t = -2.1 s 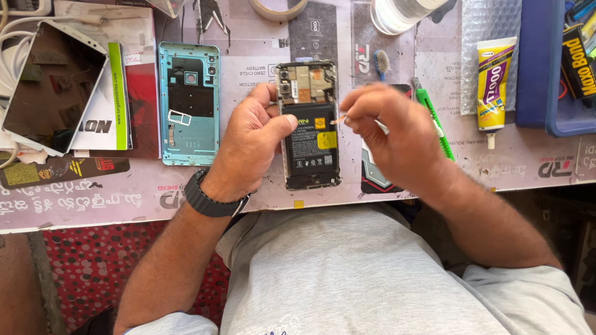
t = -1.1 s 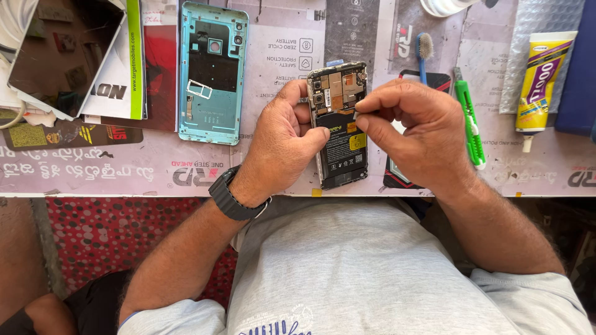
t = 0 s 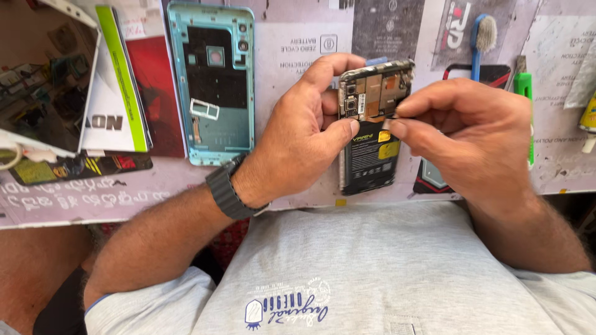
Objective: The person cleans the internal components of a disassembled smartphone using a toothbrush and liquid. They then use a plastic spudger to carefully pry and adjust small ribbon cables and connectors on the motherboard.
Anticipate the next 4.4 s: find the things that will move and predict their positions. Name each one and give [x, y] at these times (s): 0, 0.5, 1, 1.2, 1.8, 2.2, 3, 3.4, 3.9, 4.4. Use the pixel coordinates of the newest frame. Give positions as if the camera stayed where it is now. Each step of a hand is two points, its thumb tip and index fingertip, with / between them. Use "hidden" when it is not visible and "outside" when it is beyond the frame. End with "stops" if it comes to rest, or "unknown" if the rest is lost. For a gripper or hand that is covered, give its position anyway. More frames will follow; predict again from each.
small ribbon cable: [376, 120] [371, 116] [364, 119] [363, 120] [363, 122] [366, 123] [360, 123] [358, 124] [359, 123] [357, 119]
left hand: [351, 123]/[361, 65] [338, 120]/[354, 65] [333, 120]/[350, 63] [334, 120]/[351, 63] [338, 122]/[361, 79] [334, 122]/[352, 70] [340, 121]/[347, 64] [348, 122]/[345, 72] [349, 125]/[345, 75] [342, 122]/[344, 74]
right hand: [397, 123]/[406, 111] [393, 118]/[403, 95] [388, 116]/[415, 81] [387, 118]/[414, 81] [388, 119]/[420, 76] [394, 114]/[420, 71] [385, 114]/[411, 72] [380, 121]/[408, 77] [375, 120]/[412, 76] [366, 121]/[421, 32]

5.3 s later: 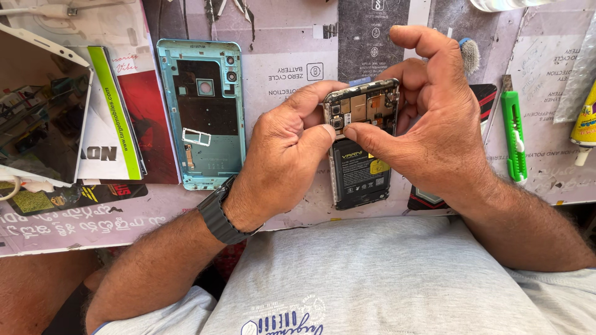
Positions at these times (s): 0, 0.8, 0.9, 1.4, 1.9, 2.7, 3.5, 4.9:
opened smartphone with exposed battery and motherboard: [360, 144] [358, 144] [358, 144] [360, 142] [356, 141] [363, 142] [360, 143] [364, 128]
clear spray bottle: [501, 4] [501, 4] [501, 4] [501, 4] [501, 4] [501, 4] [501, 4] outside
left hand: [329, 130]/[351, 91] [334, 131]/[338, 103] [336, 129]/[337, 101] [326, 132]/[334, 82] [327, 129]/[324, 86] [335, 120]/[330, 78] [351, 135]/[359, 90] [347, 121]/[370, 49]
right hand: [351, 130]/[397, 36] [353, 132]/[383, 43] [350, 134]/[381, 45] [368, 125]/[385, 48] [381, 124]/[383, 42] [365, 121]/[379, 52] [369, 122]/[392, 59] unknown

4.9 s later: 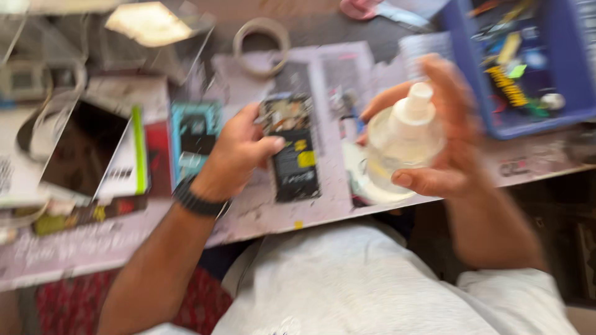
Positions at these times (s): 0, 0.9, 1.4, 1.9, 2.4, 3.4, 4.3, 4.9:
opened smartphone with exposed battery and motherboard: [292, 149] [290, 155] [290, 155] [288, 156] [291, 155] [285, 159] [286, 162] [287, 164]
clear spray bottle: [402, 149] [354, 143] [373, 137] [396, 95] [369, 62] stops
blue toothbrush: [356, 119] [356, 119] [356, 119] [356, 119] [356, 119] [318, 137] [319, 135] [327, 127]
left hand: [279, 143]/[283, 110] [284, 150]/[287, 117] [281, 149]/[285, 120] [279, 149]/[284, 119] [285, 151]/[289, 122] [273, 139]/[287, 128] stops
right hand: [401, 181]/[423, 68] [332, 152]/[323, 88] [348, 146]/[346, 81] [370, 90]/[399, 46] [393, 82]/[426, 67] [333, 152]/[327, 144] [330, 150]/[327, 143] [335, 139]/[333, 130]

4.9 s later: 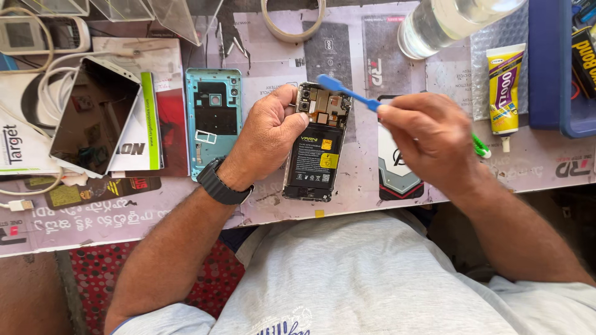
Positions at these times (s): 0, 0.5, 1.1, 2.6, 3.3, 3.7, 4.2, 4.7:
opened smartphone with exposed battery and motherboard: [318, 142] [320, 143] [316, 137] [316, 126] [319, 120] [313, 111] [304, 99] [305, 87]
blue toothbrush: [371, 103] [351, 114] [377, 117] [352, 179] [360, 108] [377, 101] [373, 156] [373, 157]
left hand: [307, 115]/[321, 101] [307, 118]/[321, 103] [303, 110]/[317, 93] [297, 97]/[287, 118] [287, 88]/[300, 79] [302, 101]/[335, 81] [309, 106]/[319, 65] [309, 90]/[322, 49]
right hand: [379, 120]/[380, 110] [368, 124]/[363, 116] [394, 126]/[394, 120] [372, 181]/[366, 180] [341, 142]/[341, 108] [368, 128]/[360, 109] [379, 183]/[375, 161] [383, 178]/[379, 161]

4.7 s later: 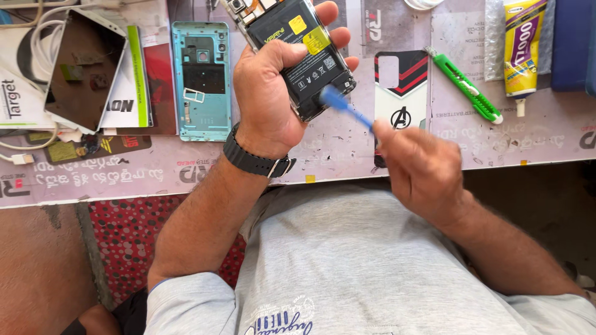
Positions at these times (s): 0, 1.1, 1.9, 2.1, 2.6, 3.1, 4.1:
opened smartphone with exposed battery and motherboard: [292, 47] [326, 57] [320, 86] [322, 83] [336, 93] [303, 99] [296, 111]
blue toothbrush: [368, 125] [430, 1] [396, 30] [400, 25] [321, 7] [394, 26] [392, 96]
left hand: [295, 49]/[310, 3] [194, 88]/[239, 45] [282, 96]/[256, 54] [278, 90]/[241, 42] [335, 99]/[368, 66] [310, 86]/[337, 69] [308, 113]/[307, 61]
right hand: [380, 148]/[371, 126] [382, 76]/[389, 6] [365, 93]/[365, 46] [367, 86]/[368, 34] [372, 87]/[344, 10] [408, 58]/[402, 8] [401, 116]/[403, 81]

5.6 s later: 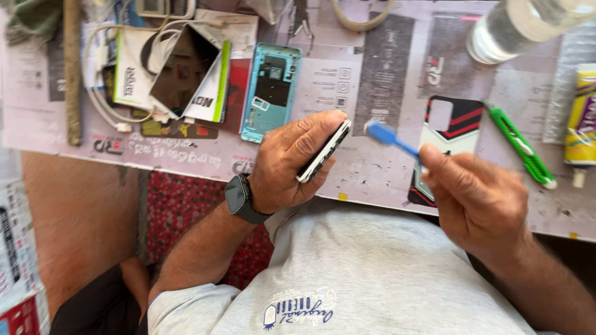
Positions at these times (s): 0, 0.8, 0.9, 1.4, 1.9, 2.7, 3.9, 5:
opened smartphone with exposed battery and motherboard: [324, 152] [329, 154] [329, 154] [326, 155] [322, 153] [337, 151] [336, 143] [332, 142]
blue toothbrush: [414, 154] [408, 161] [409, 160] [414, 152] [406, 151] [374, 131] [394, 151] [394, 151]
green utility knife: [521, 145] [521, 145] [521, 145] [521, 145] [521, 145] [521, 145] [493, 200] [418, 197]
left hand: [335, 150]/[340, 115] [338, 153]/[341, 116] [338, 153]/[342, 115] [332, 151]/[338, 116] [328, 150]/[334, 115] [346, 152]/[356, 116] [346, 149]/[354, 111] [344, 149]/[350, 109]
right hand: [421, 172]/[425, 146] [419, 181]/[422, 153] [419, 180]/[421, 152] [423, 175]/[427, 142] [415, 169]/[416, 147] [365, 162]/[369, 140] [451, 187]/[449, 145] [376, 170]/[383, 161]

